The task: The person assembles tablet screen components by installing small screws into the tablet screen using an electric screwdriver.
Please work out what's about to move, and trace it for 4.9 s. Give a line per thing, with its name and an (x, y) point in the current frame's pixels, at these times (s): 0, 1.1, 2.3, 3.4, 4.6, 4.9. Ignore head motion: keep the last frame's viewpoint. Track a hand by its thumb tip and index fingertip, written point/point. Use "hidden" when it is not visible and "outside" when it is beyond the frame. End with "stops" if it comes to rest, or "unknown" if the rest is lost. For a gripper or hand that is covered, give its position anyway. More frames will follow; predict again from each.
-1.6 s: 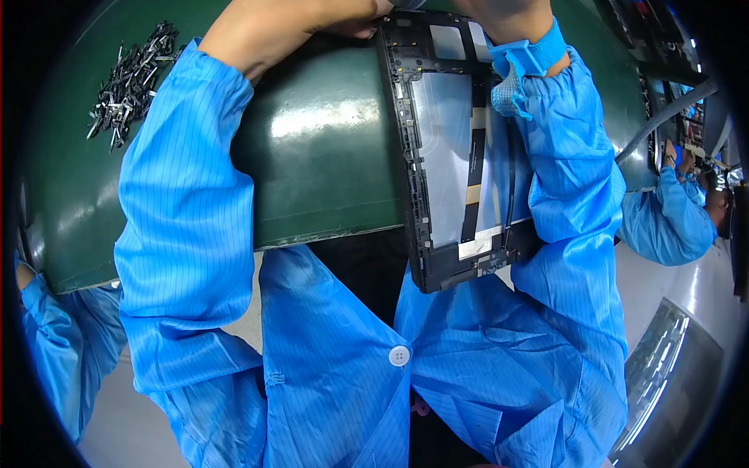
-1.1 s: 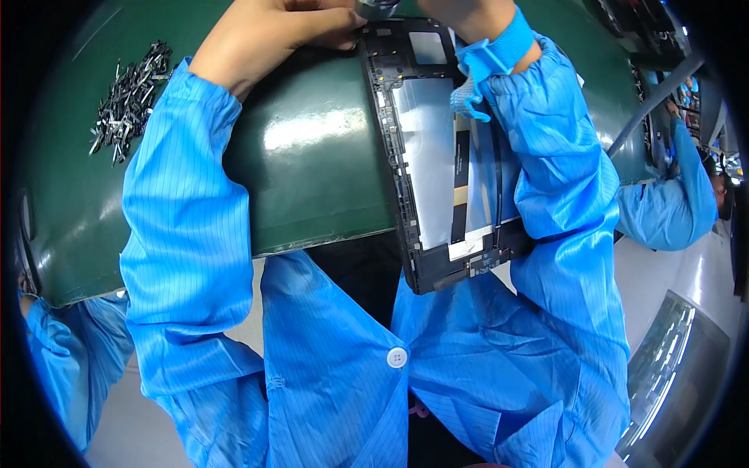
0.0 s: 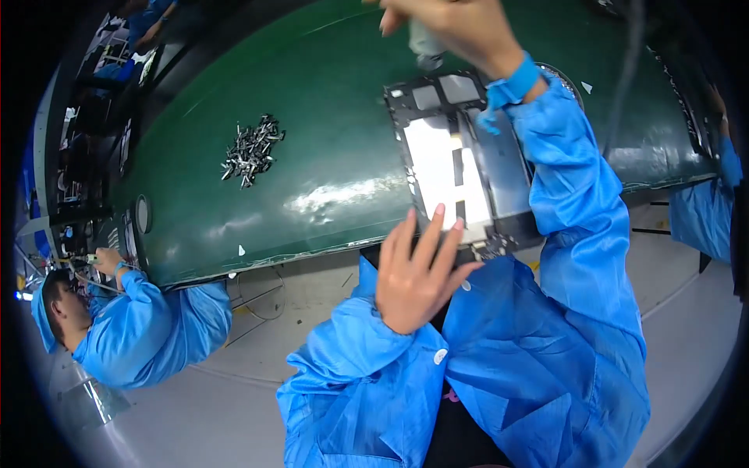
pale green electric screwdriver: (424, 29) (579, 26) (579, 36) (577, 58) (575, 7) outside
black tablet screen assembly: (456, 166) outside stops
black tablet screen assembly: hidden hidden hidden outside (433, 143) (466, 180)
left hand: (466, 264)/(455, 222) (328, 31)/(323, 25) (365, 72)/(364, 55) outside (420, 155)/(355, 111) (396, 154)/(353, 129)
right hand: outside (547, 24)/(535, 25) (545, 33)/(530, 26) (539, 54)/(537, 42) (535, 10)/outside outside

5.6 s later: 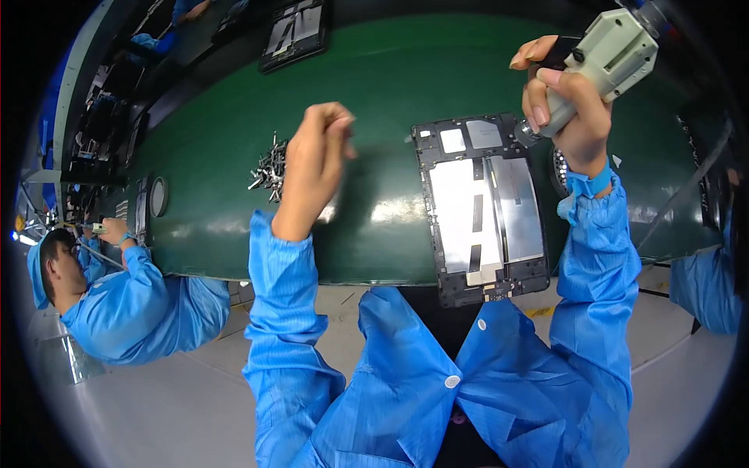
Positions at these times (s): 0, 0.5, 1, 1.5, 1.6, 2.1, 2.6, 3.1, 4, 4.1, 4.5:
pale green electric screwdriver: (597, 68) (589, 61) (571, 56) (487, 77) (482, 84) (452, 136) (442, 155) (433, 158) (410, 56) (425, 57) (601, 126)
black tablet screen assembly: (480, 208) (480, 208) (480, 208) (480, 208) (480, 208) (480, 208) (480, 208) (480, 208) (480, 208) (479, 249) (449, 131)
small black flex cable component: (350, 119) (416, 124) (426, 130) (458, 154) (458, 155) (452, 150) (449, 155) hidden hidden hidden hidden
left hand: (347, 126)/(344, 118) (410, 129)/(410, 125) (417, 130)/(417, 126) (446, 157)/(445, 152) (445, 158)/(445, 152) (435, 152)/(440, 147) (443, 151)/(446, 152) (417, 154)/(423, 149) (469, 327)/(453, 274) (474, 343)/(469, 294) (434, 203)/(418, 160)
right hand: (548, 72)/(525, 57) (542, 70)/(518, 55) (526, 59)/(500, 45) (441, 71)/(423, 61) (443, 81)/(424, 70) (433, 82)/(414, 86) (433, 81)/(415, 88) (388, 93)/(385, 104) (381, 99)/(378, 101) (393, 78)/(384, 72) (599, 78)/(587, 59)

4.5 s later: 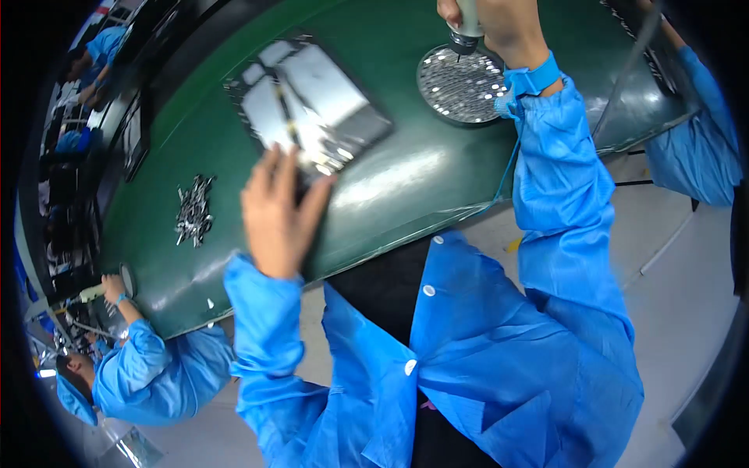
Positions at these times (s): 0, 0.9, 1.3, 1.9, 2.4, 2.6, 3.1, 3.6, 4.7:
pale green electric screwdriver: (467, 18) (491, 24) (485, 43) (511, 39) (495, 41) (499, 44) (515, 51) stops
black tablet screen assembly: (307, 108) (256, 38) stops
left hand: (328, 182)/(292, 149) (262, 107)/(263, 108) (266, 128)/(265, 124) (360, 100)/(357, 88) (470, 85)/(464, 72) (459, 77)/(459, 71) (453, 79)/(459, 66) (436, 91)/(455, 78) (452, 103)/(458, 82)
right hand: outside (448, 11)/(440, 13) (457, 10)/(447, 10) (490, 2)/(476, 2) outside outside outside outside outside

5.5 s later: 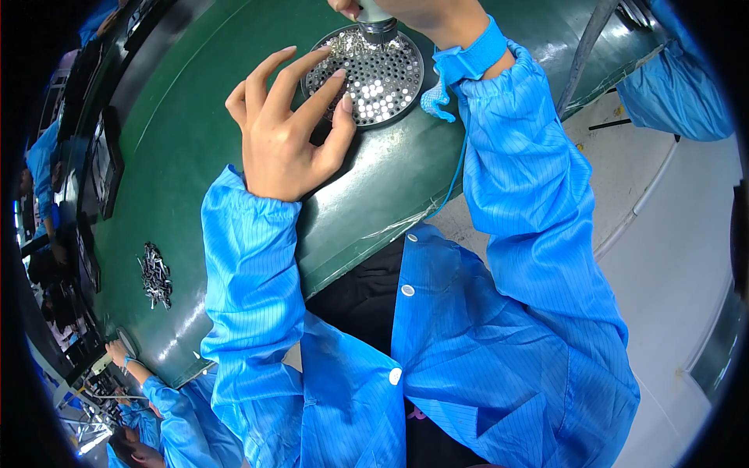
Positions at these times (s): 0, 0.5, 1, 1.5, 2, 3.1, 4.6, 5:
pale green electric screwdriver: (376, 16) (377, 16) (378, 16) (355, 5) outside (328, 4) outside hidden
round perforated metal screw tray: (363, 76) (363, 76) (363, 76) (363, 76) (363, 76) (363, 76) (364, 73) (338, 68)
left hand: (342, 104)/(340, 84) (345, 101)/(348, 76) (345, 104)/(349, 86) (344, 106)/(348, 82) (256, 166)/(258, 154) (266, 175)/(264, 169) (396, 128)/(304, 32) (376, 128)/(272, 41)

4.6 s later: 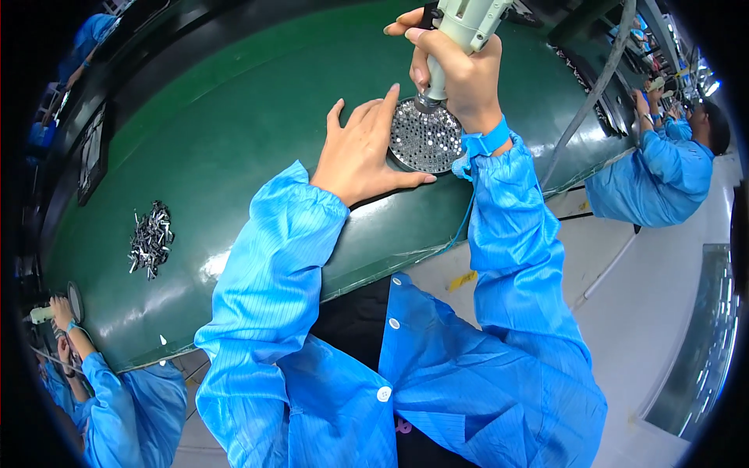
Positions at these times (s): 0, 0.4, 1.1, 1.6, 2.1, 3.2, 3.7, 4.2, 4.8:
pale green electric screwdriver: (463, 29) outside outside (454, 10) (440, 14) (386, 10) (406, 6) (432, 17) (428, 17)
round perforated metal screw tray: (424, 135) (411, 125) (399, 139) stops
left hand: (427, 182)/(390, 86) (415, 178)/(366, 81) (248, 174)/(238, 170) (253, 178)/(241, 188) (263, 166)/(263, 138) (243, 201)/(236, 176) (241, 181)/(243, 175) (255, 182)/(250, 157) (250, 173)/(253, 157)
right hand: (414, 31)/(401, 22) (399, 10)/outside (430, 2)/(416, 1) (407, 19)/(399, 12) (393, 28)/(388, 24) (344, 32)/(343, 34) (361, 29)/(362, 31) (372, 36)/(372, 39) (367, 28)/(365, 32)

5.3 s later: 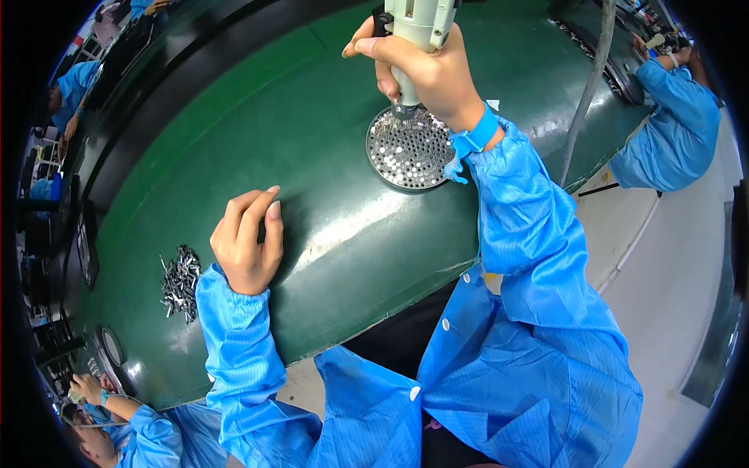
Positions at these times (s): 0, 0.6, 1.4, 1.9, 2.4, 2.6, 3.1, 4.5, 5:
pale green electric screwdriver: (418, 29) (482, 8) (453, 46) outside (448, 8) (451, 13) (449, 16) (448, 49) (439, 17)
black tablet screen assembly: outside outside outside (231, 136) (326, 244) (331, 238) stops
small black flex cable component: hidden hidden hidden hidden hidden hidden (174, 304) hidden (235, 170)
left hand: (269, 203)/(271, 191) (335, 25)/(312, 5) outside (215, 147)/(162, 134) (332, 259)/(253, 240) (335, 250)/(264, 236) (167, 310)/(162, 304) (201, 192)/(212, 184) (231, 182)/(234, 178)
right hand: (357, 45)/(359, 50) (432, 20)/(429, 22) (437, 56)/(450, 27) (399, 17)/(391, 12) (392, 28)/(376, 22) (397, 28)/(382, 24) (393, 36)/(378, 30) (386, 77)/(381, 64) (375, 54)/(365, 46)

